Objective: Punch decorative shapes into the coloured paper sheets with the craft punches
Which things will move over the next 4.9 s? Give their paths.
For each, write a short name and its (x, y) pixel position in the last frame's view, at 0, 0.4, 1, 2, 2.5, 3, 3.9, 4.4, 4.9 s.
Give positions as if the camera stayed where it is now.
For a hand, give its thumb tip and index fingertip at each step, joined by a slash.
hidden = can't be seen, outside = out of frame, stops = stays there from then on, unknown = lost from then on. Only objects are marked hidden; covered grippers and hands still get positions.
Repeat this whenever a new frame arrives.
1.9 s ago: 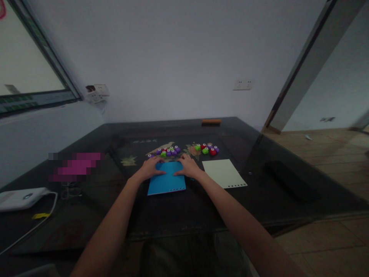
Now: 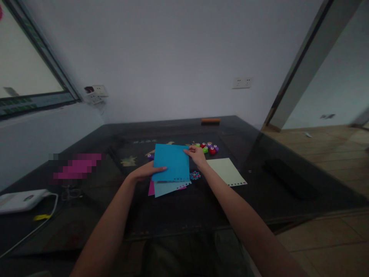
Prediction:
bright blue paper sheet: (171, 163) (171, 158) (166, 151) (165, 149) (164, 146) (147, 139) (148, 140) (160, 143) (173, 145)
purple craft punch: (176, 149) (176, 149) (176, 149) (176, 149) (176, 149) (176, 149) (176, 150) (182, 153) (194, 163)
left hand: (167, 168)/(169, 162) (167, 165)/(169, 160) (163, 159)/(163, 154) (165, 164)/(166, 157) (164, 162)/(163, 160) (157, 153)/(155, 154) (160, 154)/(159, 154) (169, 158)/(167, 158) (182, 160)/(180, 162)

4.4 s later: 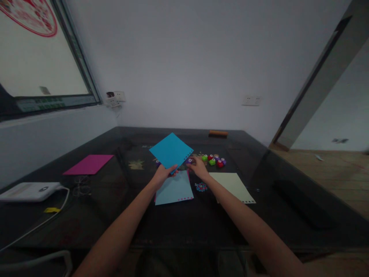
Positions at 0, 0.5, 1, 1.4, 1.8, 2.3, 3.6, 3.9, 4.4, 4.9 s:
bright blue paper sheet: (171, 151) (184, 154) (185, 153) (186, 153) (187, 153) (192, 157) stops
purple craft punch: (190, 162) (203, 174) (204, 172) (204, 173) (204, 173) (203, 175) stops
left hand: (178, 166)/(176, 165) (192, 170)/(189, 171) (193, 172)/(190, 176) (192, 173)/(191, 175) (193, 173)/(191, 176) (195, 177)/(191, 181) stops
right hand: (187, 165)/(188, 160) (200, 176)/(200, 170) (203, 175)/(202, 171) (204, 174)/(202, 171) (203, 174)/(202, 171) (202, 177)/(203, 174) stops

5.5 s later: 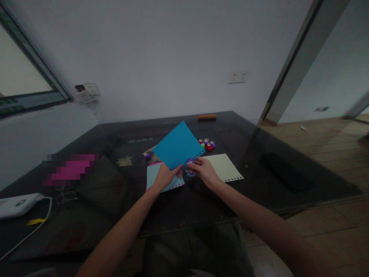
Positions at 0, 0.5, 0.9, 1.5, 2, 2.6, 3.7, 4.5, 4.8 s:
bright blue paper sheet: (179, 146) (179, 146) (179, 146) (179, 146) (179, 146) (178, 147) (171, 144) (165, 143) (167, 147)
purple craft punch: (190, 162) (190, 162) (190, 162) (190, 162) (190, 162) (191, 162) (189, 160) (186, 166) (184, 168)
left hand: (183, 165)/(181, 170) (182, 165)/(180, 171) (182, 165)/(180, 171) (183, 165)/(180, 171) (183, 166)/(181, 172) (184, 165)/(184, 168) (179, 162)/(178, 165) (174, 159)/(174, 163) (174, 161)/(173, 163)
right hand: (187, 164)/(189, 160) (187, 164)/(188, 160) (188, 164)/(189, 160) (188, 163)/(189, 159) (188, 163)/(189, 158) (189, 163)/(189, 157) (188, 162)/(188, 159) (184, 166)/(183, 168) (183, 170)/(180, 171)

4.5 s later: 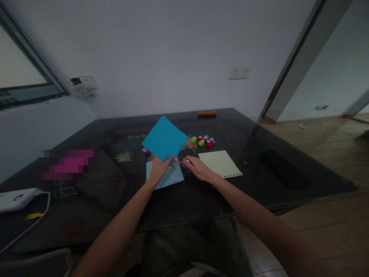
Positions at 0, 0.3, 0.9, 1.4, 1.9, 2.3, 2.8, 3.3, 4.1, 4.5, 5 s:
bright blue paper sheet: (165, 138) (166, 143) (167, 143) (167, 142) (167, 141) (171, 141) (170, 140) (173, 141) (175, 142) (177, 143) (189, 150)
purple craft punch: (186, 162) (184, 164) (188, 161) (190, 160) (192, 158) (194, 155) (199, 150) (209, 139) (200, 145) (200, 145) hidden
left hand: (174, 155)/(174, 159) (174, 157)/(172, 159) (174, 158)/(172, 157) (174, 158)/(172, 157) (174, 158)/(172, 157) (174, 157)/(171, 160) (170, 154)/(169, 163) (171, 155)/(169, 162) (172, 156)/(170, 162) (173, 157)/(171, 162) (183, 163)/(179, 167)
right hand: (184, 162)/(182, 164) (182, 166)/(180, 167) (187, 159)/(188, 164) (189, 159)/(191, 164) (191, 157)/(191, 162) (193, 154)/(190, 156) (196, 154)/(195, 148) (209, 141)/(209, 136) (199, 146)/(199, 143) (200, 147)/(199, 141) (205, 146)/(203, 149)

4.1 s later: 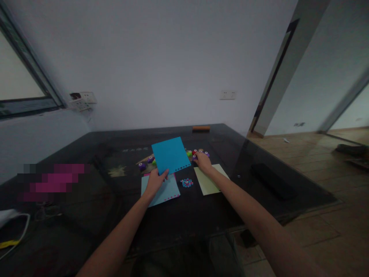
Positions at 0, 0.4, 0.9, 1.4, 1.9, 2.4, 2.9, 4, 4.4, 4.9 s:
bright blue paper sheet: (171, 156) (173, 157) (185, 164) (191, 165) (192, 166) (204, 163) (214, 173) (215, 177) stops
left hand: (168, 170)/(166, 177) (170, 171)/(167, 176) (179, 177)/(175, 182) (177, 174)/(176, 176) (178, 174)/(175, 167) (193, 171)/(192, 172) (204, 180)/(204, 182) (202, 187)/(206, 184) stops
right hand: (195, 160)/(195, 157) (195, 161)/(195, 155) (200, 161)/(198, 163) (202, 165)/(201, 163) (205, 161)/(206, 161) (215, 158)/(215, 156) (222, 167)/(221, 165) (223, 171)/(222, 168) (222, 171)/(222, 168) (224, 171)/(225, 170)

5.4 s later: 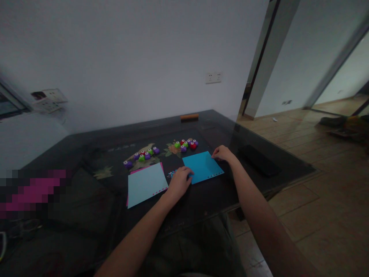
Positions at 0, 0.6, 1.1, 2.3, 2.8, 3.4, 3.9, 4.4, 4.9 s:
pale blue paper sheet: (147, 184) (147, 184) (147, 184) (148, 183) (147, 183) (145, 179) (153, 171) (164, 156) (166, 157)
left hand: (191, 177)/(194, 175) (191, 175)/(195, 173) (144, 164)/(149, 163) (140, 182)/(138, 170) (140, 182)/(138, 170) (134, 169)/(135, 167) (139, 160)/(140, 154) (157, 168)/(158, 173) (159, 168)/(159, 175)
right hand: (212, 158)/(213, 157) (212, 157)/(214, 157) (208, 152)/(209, 152) (154, 176)/(152, 165) (154, 176)/(152, 164) (153, 170)/(153, 158) (165, 167)/(166, 167) (175, 161)/(174, 160) (176, 165)/(175, 162)

